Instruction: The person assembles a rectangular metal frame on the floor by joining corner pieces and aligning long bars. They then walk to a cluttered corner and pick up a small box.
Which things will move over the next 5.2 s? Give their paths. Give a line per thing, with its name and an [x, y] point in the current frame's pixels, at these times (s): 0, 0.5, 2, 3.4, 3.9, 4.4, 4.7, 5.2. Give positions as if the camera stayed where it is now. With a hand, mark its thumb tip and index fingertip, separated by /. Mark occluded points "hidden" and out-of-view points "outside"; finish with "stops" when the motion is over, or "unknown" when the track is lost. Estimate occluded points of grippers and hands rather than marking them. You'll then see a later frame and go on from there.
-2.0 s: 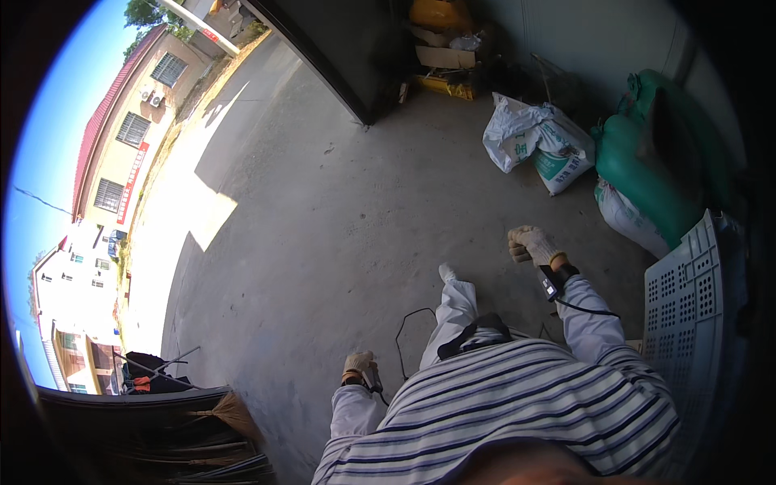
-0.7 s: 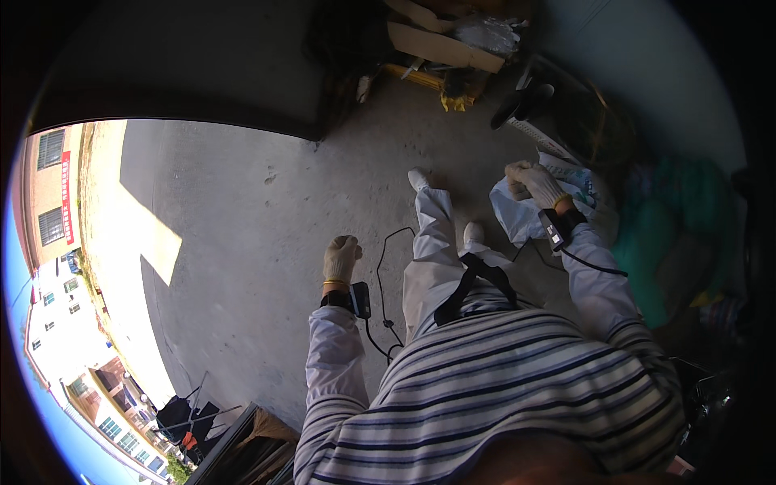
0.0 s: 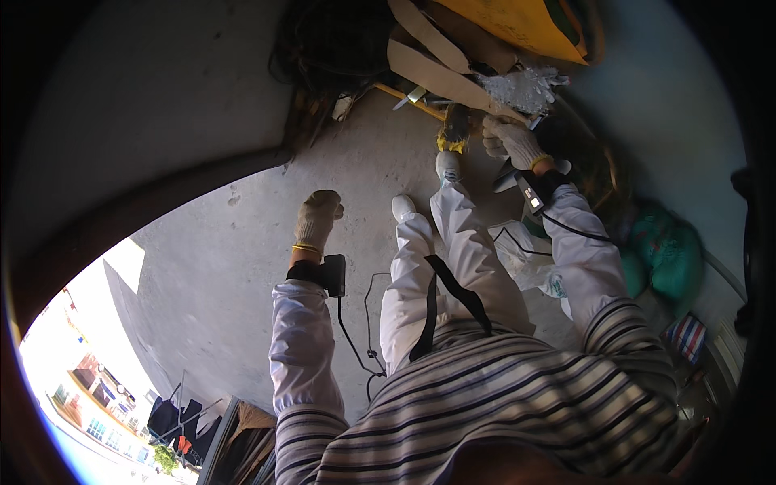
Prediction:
small gold cardboard box: [420, 93] [420, 93] [420, 93] [428, 104] [398, 132] [407, 122] [389, 158] [370, 165]
left hand: [335, 199]/[328, 210] [385, 152]/[386, 164] [376, 157]/[380, 164] [396, 151]/[392, 148] [396, 149]/[394, 149] [382, 152]/[390, 158] [356, 165]/[384, 159] [361, 167]/[383, 151]
right hand: [491, 120]/[493, 130] [457, 109]/[460, 111] [415, 106]/[414, 109] [428, 97]/[428, 107] [411, 129]/[416, 130] [416, 136]/[421, 134] [409, 166]/[413, 160] [404, 185]/[381, 175]

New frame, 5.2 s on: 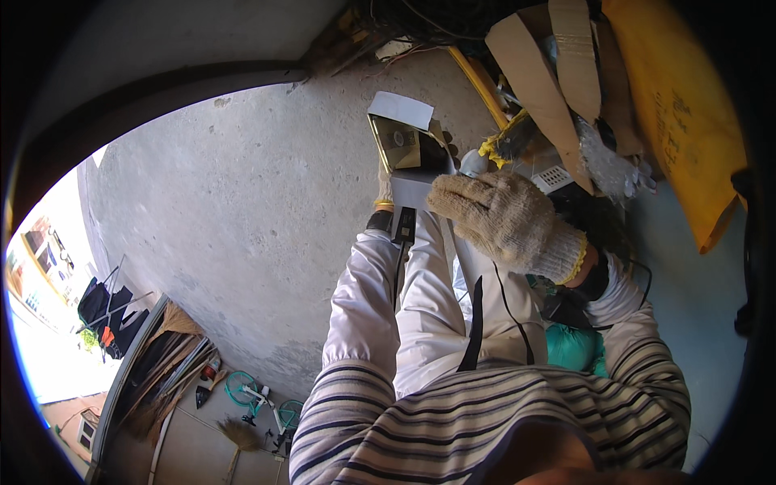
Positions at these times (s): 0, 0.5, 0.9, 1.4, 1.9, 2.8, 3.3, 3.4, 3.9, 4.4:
small gold cardboard box: [407, 145] [420, 139] [435, 155] [407, 156] [371, 146] [269, 81] [188, 74] [182, 77] [128, 45] [75, 74]
left hand: [395, 141]/[430, 133] [383, 133]/[413, 127] [386, 136]/[409, 126] [357, 141]/[374, 127] [312, 143]/[333, 111] [113, 119]/[222, 19] [59, 197]/[141, 35] [58, 201]/[133, 38] [61, 179]/[149, 24] [230, 86]/[274, 22]
right hand: [457, 230]/[434, 202] [459, 219]/[450, 194] [477, 188]/[484, 174] [437, 180]/[427, 156] [430, 200]/[408, 180] [278, 51]/[313, 112] unknown

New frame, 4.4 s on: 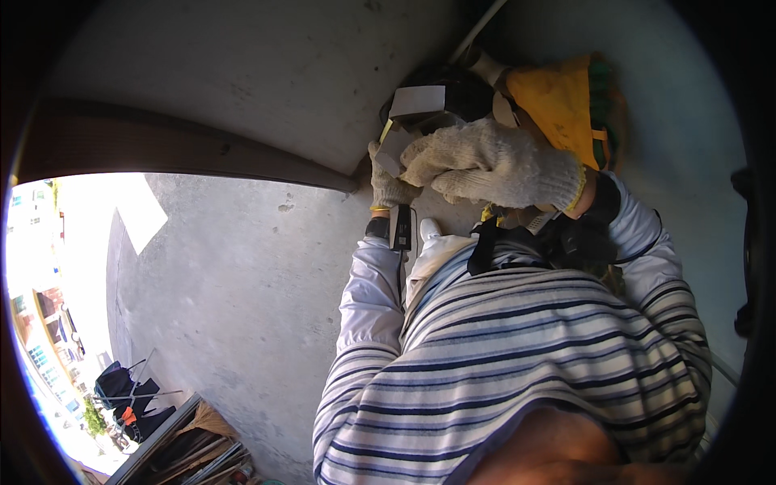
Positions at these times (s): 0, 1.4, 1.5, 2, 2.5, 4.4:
small gold cardboard box: [415, 127] [432, 170] [437, 166] [441, 158] [444, 151] [463, 196]
left hand: [420, 150]/[409, 138] [427, 151]/[453, 141] [428, 151]/[454, 141] [431, 151]/[453, 140] [453, 151]/[468, 135] [449, 227]/[409, 172]
right hand: [438, 177]/[414, 157] [446, 153]/[442, 131] [445, 150]/[441, 128] [443, 140]/[439, 123] [449, 126]/[451, 121] [462, 180]/[447, 171]

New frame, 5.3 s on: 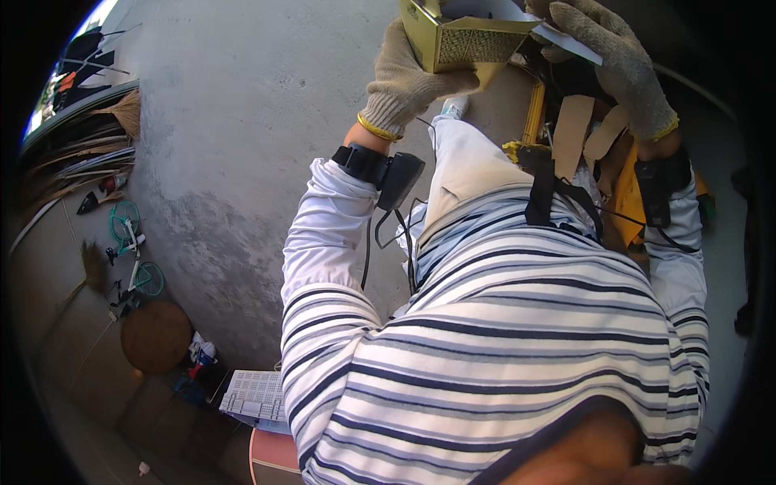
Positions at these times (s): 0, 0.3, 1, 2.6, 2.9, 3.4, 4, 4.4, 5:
small gold cardboard box: [464, 32] [470, 26] outside outside outside [304, 6] [228, 145] [243, 69] [307, 25]
left hand: [474, 89]/[431, 27] [480, 83]/[439, 3] outside outside outside [321, 27]/[248, 2] [262, 138]/[213, 153] [291, 68]/[230, 55] [350, 48]/[273, 7]
right hand: [563, 13]/[537, 1] [585, 34]/[569, 12] unknown

